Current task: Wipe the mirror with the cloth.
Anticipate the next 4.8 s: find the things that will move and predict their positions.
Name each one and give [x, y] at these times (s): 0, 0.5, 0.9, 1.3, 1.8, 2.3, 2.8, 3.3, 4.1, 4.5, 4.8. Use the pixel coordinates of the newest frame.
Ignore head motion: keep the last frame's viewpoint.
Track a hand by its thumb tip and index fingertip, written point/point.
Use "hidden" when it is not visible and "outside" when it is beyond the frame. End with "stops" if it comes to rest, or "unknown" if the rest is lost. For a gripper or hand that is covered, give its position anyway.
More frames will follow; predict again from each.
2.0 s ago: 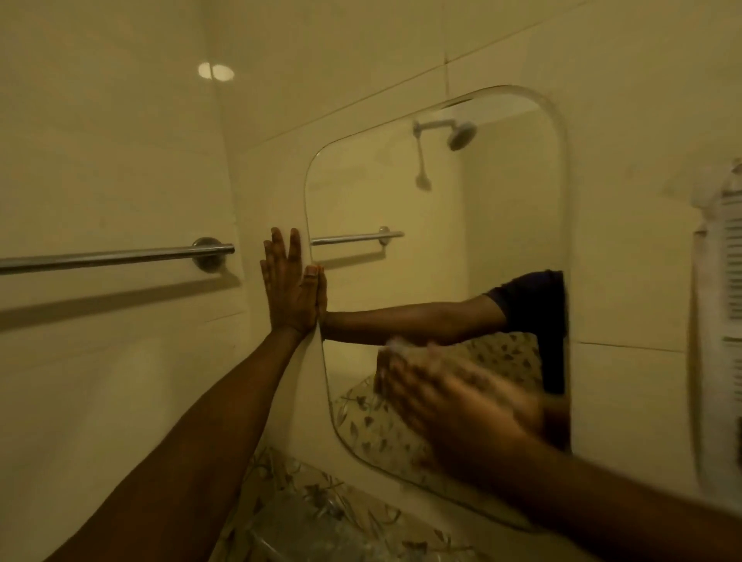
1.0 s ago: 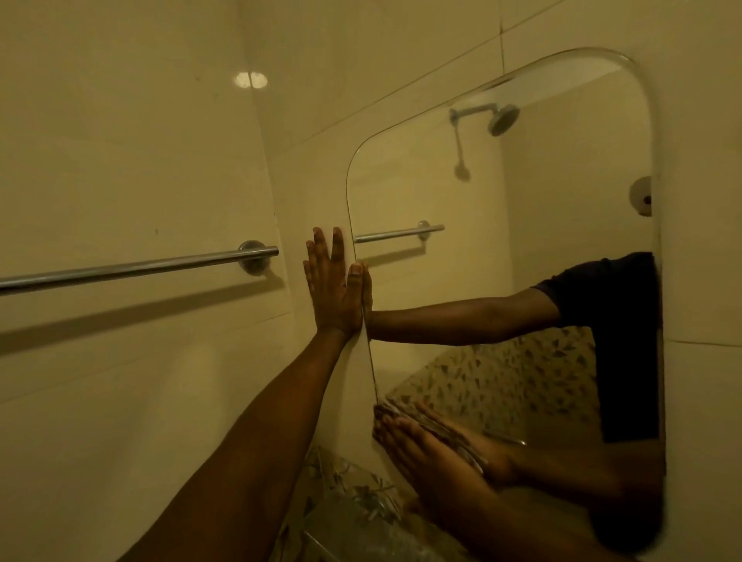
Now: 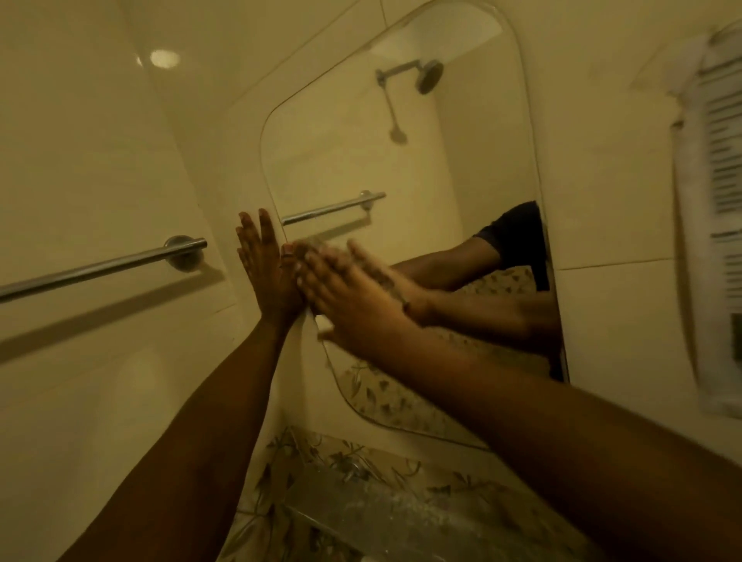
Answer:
brown striped cloth: [345, 272] [496, 381] [446, 31] [341, 79] [301, 197] [285, 139] [357, 70] [463, 73] [507, 338] [519, 392] [495, 270]
left hand: [291, 243]/[258, 213] [288, 241]/[256, 212] [286, 246]/[253, 212] [281, 242]/[254, 212] [299, 258]/[270, 230] [285, 241]/[259, 214] [283, 242]/[258, 214] [286, 249]/[258, 216] stops
right hand: [313, 328]/[303, 266] [529, 432]/[476, 394] [425, 146]/[414, 30] [306, 176]/[304, 69] [264, 263]/[256, 195] [264, 214]/[253, 133] [322, 167]/[329, 57] [397, 174]/[456, 49] [460, 404]/[496, 334] [468, 452]/[510, 387] [428, 339]/[477, 264]

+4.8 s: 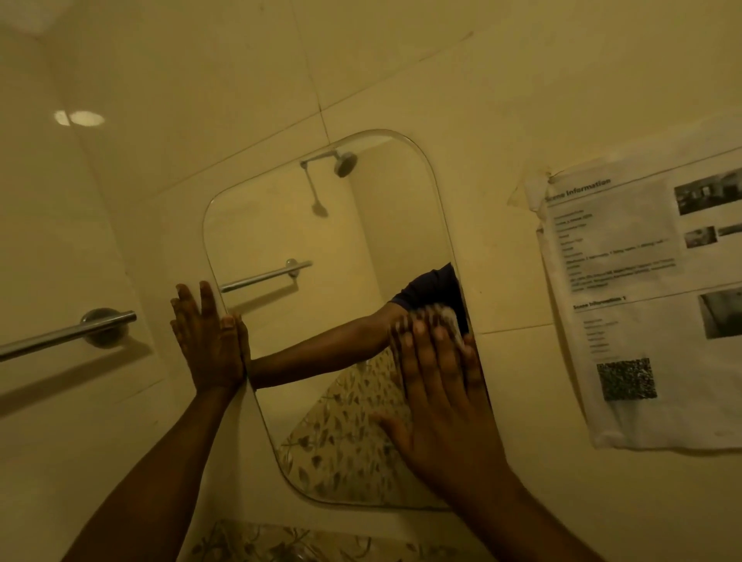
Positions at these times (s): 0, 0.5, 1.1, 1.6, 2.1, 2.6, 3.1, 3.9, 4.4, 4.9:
brown striped cloth: [429, 336] [311, 164] [239, 240] [259, 324] [310, 429] [357, 460] [444, 310] [261, 197] [290, 406] [355, 481]
right hand: [375, 404]/[414, 331] [272, 243]/[299, 156] [193, 301]/[205, 226] [213, 390]/[225, 316] [287, 512]/[291, 433] [357, 543]/[353, 465] [409, 376]/[437, 299] [219, 266]/[240, 188] [272, 468]/[267, 402] [374, 543]/[338, 488]

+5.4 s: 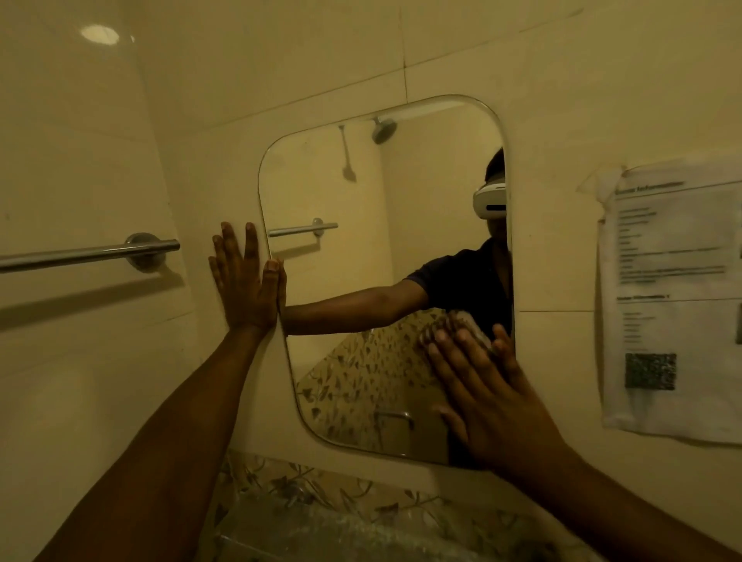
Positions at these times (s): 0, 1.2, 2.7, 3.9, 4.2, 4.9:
brown striped cloth: [454, 338] [375, 309] [224, 272] [313, 170] [326, 164] [438, 159]
left hand: [269, 257]/[244, 224] [272, 260]/[245, 226] [213, 243]/[241, 251] [354, 155]/[275, 133] [360, 146]/[294, 117] [496, 189]/[456, 112]
right hand: [440, 398]/[441, 340] [375, 367]/[349, 321] [516, 185]/[508, 105] [514, 200]/[504, 115] [518, 193]/[508, 112] [523, 185]/[516, 104]

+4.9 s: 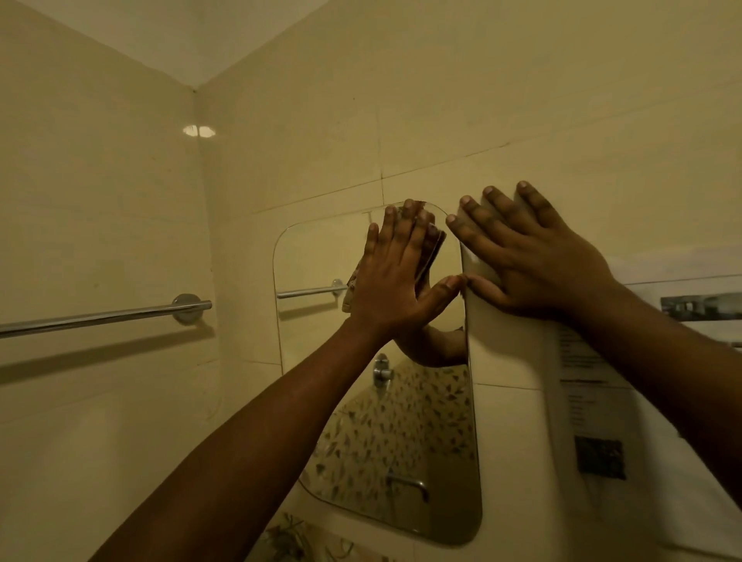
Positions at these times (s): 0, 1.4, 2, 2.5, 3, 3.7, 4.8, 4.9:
brown striped cloth: [402, 249] [405, 348] [372, 233] [293, 292] [305, 376] [335, 468] [424, 421] [417, 385]
left hand: [451, 275]/[418, 213] [440, 413]/[476, 370] [398, 224]/[372, 184] [300, 277]/[274, 261] [312, 373]/[285, 347] [345, 461]/[312, 442] [446, 487]/[485, 445] [444, 453]/[480, 408]
right hand: [467, 275]/[461, 209] [479, 259]/[464, 211] [477, 268]/[460, 219] [476, 267]/[458, 218] [473, 268]/[459, 219] [472, 271]/[458, 218] [475, 266]/[462, 217] [476, 266]/[462, 217]

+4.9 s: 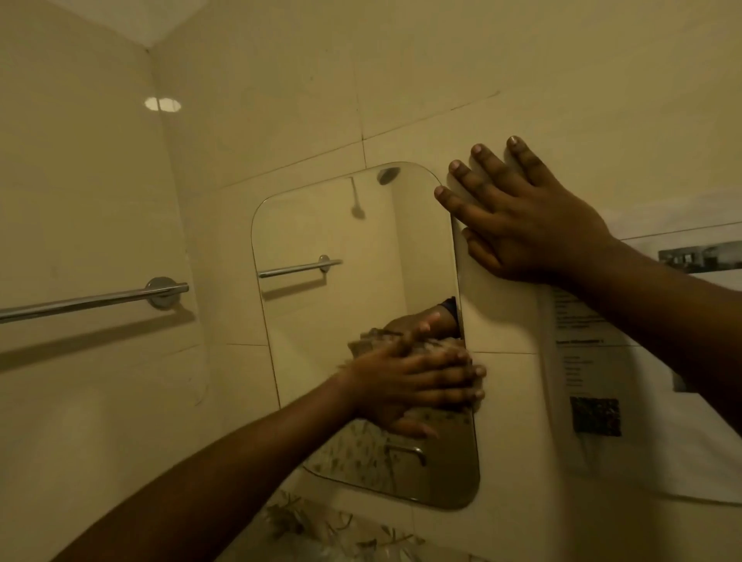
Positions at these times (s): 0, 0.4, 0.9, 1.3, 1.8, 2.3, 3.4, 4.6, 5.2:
brown striped cloth: [409, 357] [381, 201] [369, 347] [365, 412] [323, 228] [326, 376] [322, 222] [413, 381] [420, 438]
left hand: [439, 422]/[475, 376] [429, 241]/[429, 178] [402, 401]/[426, 342] [384, 468]/[418, 430] [352, 240]/[344, 186] [359, 405]/[350, 347] [326, 176]/[282, 176] [451, 442]/[476, 380] [450, 479]/[474, 444]
right hand: [468, 229]/[451, 178] [470, 229]/[447, 174] [469, 227]/[449, 178] [471, 228]/[449, 179] [470, 228]/[448, 179] [470, 229]/[449, 180] [473, 228]/[462, 173] [468, 227]/[463, 188] [467, 227]/[462, 187]

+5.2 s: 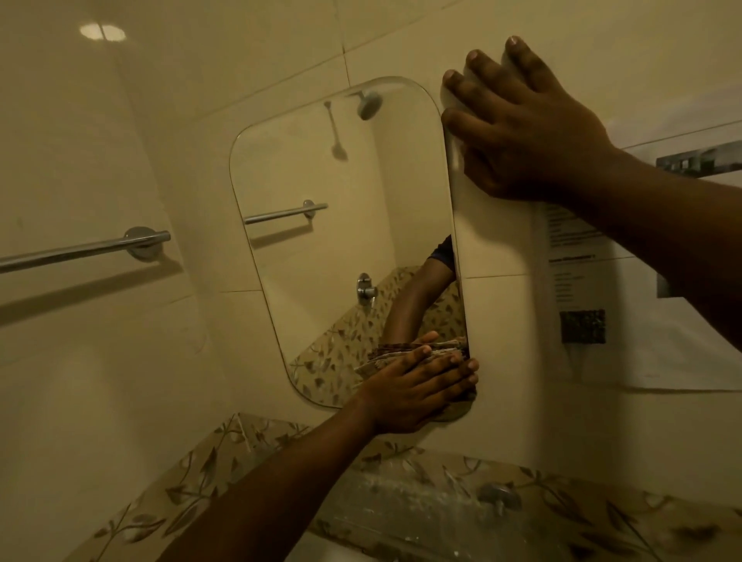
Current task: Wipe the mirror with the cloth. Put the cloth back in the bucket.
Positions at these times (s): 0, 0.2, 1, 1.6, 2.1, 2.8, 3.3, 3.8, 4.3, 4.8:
brown striped cloth: [417, 364] [418, 369] [473, 431] outside outside outside outside outside outside outside
left hand: [446, 396]/[468, 364] [441, 394]/[466, 368] [436, 381]/[475, 384] [467, 494]/[551, 486] unknown
right hand: [462, 148]/[455, 102] [462, 146]/[455, 101] [462, 144]/[458, 105] outside/[613, 508] unknown

